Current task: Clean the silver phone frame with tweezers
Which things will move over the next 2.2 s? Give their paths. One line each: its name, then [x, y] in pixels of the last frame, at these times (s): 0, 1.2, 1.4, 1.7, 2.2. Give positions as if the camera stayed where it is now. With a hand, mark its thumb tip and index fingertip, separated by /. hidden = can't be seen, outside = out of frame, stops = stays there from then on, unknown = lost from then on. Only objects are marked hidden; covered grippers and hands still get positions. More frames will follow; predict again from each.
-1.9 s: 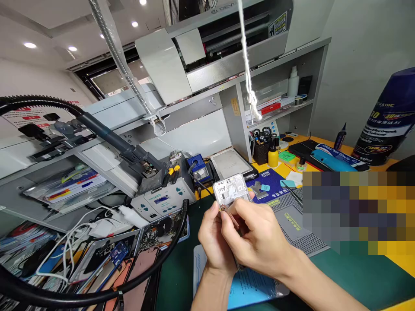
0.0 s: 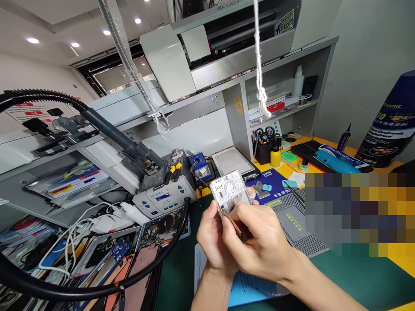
silver phone frame: [232, 198] [233, 198] [234, 199] [233, 198] [223, 199]
left hand: [215, 197]/[235, 193] [215, 199]/[235, 194] [215, 200]/[232, 190] [215, 202]/[233, 197] [206, 200]/[228, 188]
right hand: [227, 220]/[235, 237] [229, 221]/[236, 241] [229, 221]/[236, 241] [229, 220]/[235, 240] [223, 220]/[224, 230]

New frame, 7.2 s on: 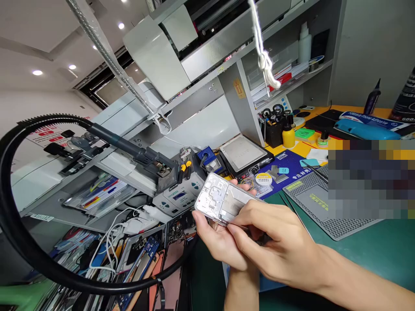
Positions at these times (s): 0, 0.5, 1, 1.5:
silver phone frame: [228, 203] [228, 208] [224, 210] [224, 210]
thin metal tweezers: [226, 225] [226, 232] stops
left hand: [193, 206]/[226, 188] [185, 211]/[215, 185] [183, 218]/[215, 185] [184, 220]/[214, 186]
right hand: [236, 230]/[234, 235] [235, 237]/[233, 244] [233, 238]/[230, 246] [233, 238]/[229, 245]

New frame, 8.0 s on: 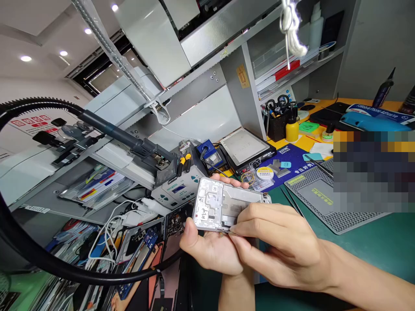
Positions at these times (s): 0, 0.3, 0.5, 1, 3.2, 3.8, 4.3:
silver phone frame: hidden [230, 206] [230, 206] [232, 206] [216, 211] [226, 208] [223, 212]
right hand: [237, 237]/[235, 244] [237, 236]/[231, 243] [237, 238]/[232, 245] [237, 240]/[231, 243] [234, 236]/[226, 244] [238, 241]/[231, 244] [242, 238]/[236, 249]

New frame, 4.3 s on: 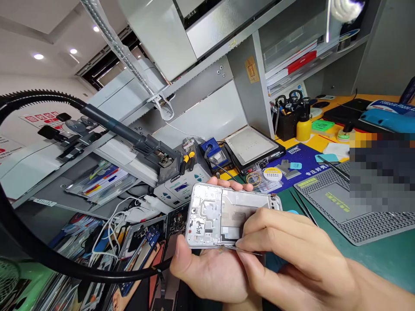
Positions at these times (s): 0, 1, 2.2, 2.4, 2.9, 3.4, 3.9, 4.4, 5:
thin metal tweezers: [237, 248] [244, 253] [248, 253] [248, 253] [250, 254] [249, 258] [247, 256] [243, 252] [241, 252]
left hand: [170, 238]/[210, 183] [170, 236]/[211, 183] [170, 235]/[212, 183] [169, 235]/[211, 182] [169, 238]/[210, 184] [166, 239]/[209, 184] [168, 247]/[207, 187] [170, 245]/[207, 186] [168, 242]/[210, 186]
right hand: [249, 248]/[243, 260] [250, 252]/[246, 265] [253, 250]/[248, 267] [252, 252]/[248, 269] [250, 257]/[250, 269] [251, 256]/[247, 271] [250, 255]/[248, 270] [248, 251]/[245, 264] [248, 256]/[243, 269]

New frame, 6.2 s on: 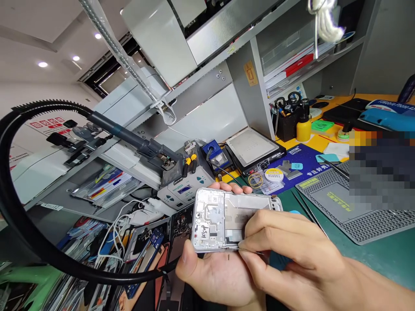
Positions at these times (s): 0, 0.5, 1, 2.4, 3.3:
silver phone frame: [233, 220] [225, 222] [228, 221] [223, 221] [229, 220]
left hand: [178, 240]/[214, 188] [174, 247]/[204, 190] [184, 247]/[204, 193] [168, 244]/[204, 190] [172, 241]/[211, 187]
right hand: [247, 254]/[247, 265] [251, 253]/[241, 251] [250, 255]/[235, 255] [248, 253]/[243, 263] [253, 249]/[255, 264]

